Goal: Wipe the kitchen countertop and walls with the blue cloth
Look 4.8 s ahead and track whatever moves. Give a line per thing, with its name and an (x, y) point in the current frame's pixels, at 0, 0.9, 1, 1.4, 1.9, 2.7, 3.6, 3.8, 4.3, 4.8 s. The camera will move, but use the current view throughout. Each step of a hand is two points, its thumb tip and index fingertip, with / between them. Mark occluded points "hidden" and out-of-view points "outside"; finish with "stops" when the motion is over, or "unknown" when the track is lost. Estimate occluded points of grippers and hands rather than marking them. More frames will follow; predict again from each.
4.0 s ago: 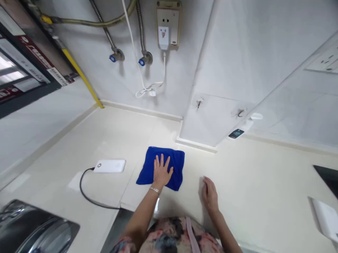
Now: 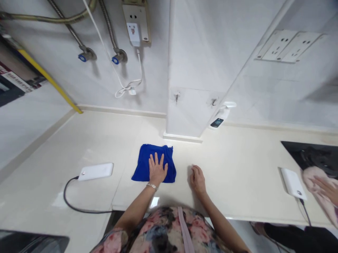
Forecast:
blue cloth: (154, 164) (158, 170) (159, 171) (161, 169) (170, 162) (135, 136) (143, 130) (146, 142) (167, 174) (141, 148)
left hand: (166, 164)/(162, 154) (167, 173)/(167, 163) (161, 176)/(163, 166) (145, 182)/(150, 178) (159, 151)/(159, 144) (142, 134)/(136, 130) (149, 129)/(146, 124) (152, 141)/(149, 135) (171, 178)/(171, 165) (146, 147)/(143, 140)
right hand: (194, 174)/(191, 168) (190, 177)/(188, 170) (183, 188)/(180, 179) (172, 193)/(169, 191) (192, 162)/(191, 159) (195, 171)/(194, 164) stops

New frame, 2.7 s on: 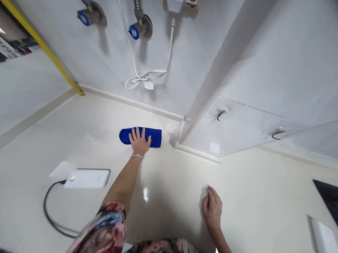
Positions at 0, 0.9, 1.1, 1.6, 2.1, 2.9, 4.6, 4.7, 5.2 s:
blue cloth: (141, 137) (151, 130) (153, 148) (173, 197) (146, 154) (117, 118) (126, 113) (130, 115) (138, 143)
left hand: (150, 136)/(143, 129) (159, 132)/(155, 124) (160, 148)/(158, 139) (176, 200)/(179, 184) (151, 154)/(150, 144) (126, 118)/(121, 112) (135, 113)/(127, 107) (137, 116)/(131, 109) (146, 142)/(140, 133)

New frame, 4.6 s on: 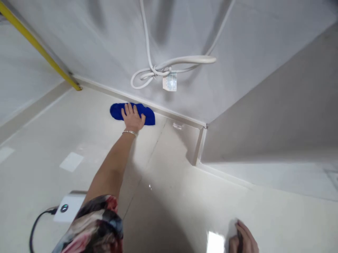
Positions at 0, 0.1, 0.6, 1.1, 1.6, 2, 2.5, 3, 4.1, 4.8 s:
blue cloth: (133, 114) (138, 117) (148, 157) (204, 227) (212, 244) (212, 244) (212, 244) (216, 236) (250, 212) outside
left hand: (143, 114)/(134, 105) (146, 118)/(139, 108) (157, 155)/(149, 141) (204, 221)/(204, 200) (179, 200)/(177, 186) (190, 213)/(188, 206) (190, 193)/(190, 178) (222, 225)/(209, 201) (251, 217)/(257, 197) outside
right hand: (233, 235)/(235, 223) (233, 235)/(235, 224) (234, 231)/(234, 221) (233, 229)/(232, 218) outside outside outside outside outside outside

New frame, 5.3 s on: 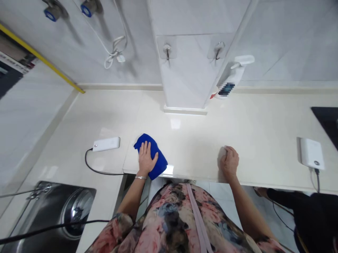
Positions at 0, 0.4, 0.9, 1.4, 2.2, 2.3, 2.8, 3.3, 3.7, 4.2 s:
blue cloth: (151, 155) (136, 142) (141, 132) (158, 117) (191, 145) (198, 149) (217, 159) (229, 159) (223, 156) (182, 141)
left hand: (156, 152)/(150, 142) (141, 138)/(135, 131) (146, 128)/(136, 123) (164, 115)/(157, 108) (197, 147)/(195, 134) (203, 152)/(202, 138) (222, 164)/(225, 147) (236, 165)/(238, 149) (229, 160)/(232, 147) (186, 140)/(185, 129)
right hand: (225, 155)/(224, 148) (225, 156)/(223, 148) (225, 156)/(223, 148) (225, 156)/(223, 148) (225, 154)/(223, 145) (225, 154)/(223, 146) (234, 152)/(229, 151) (250, 166)/(248, 163) stops

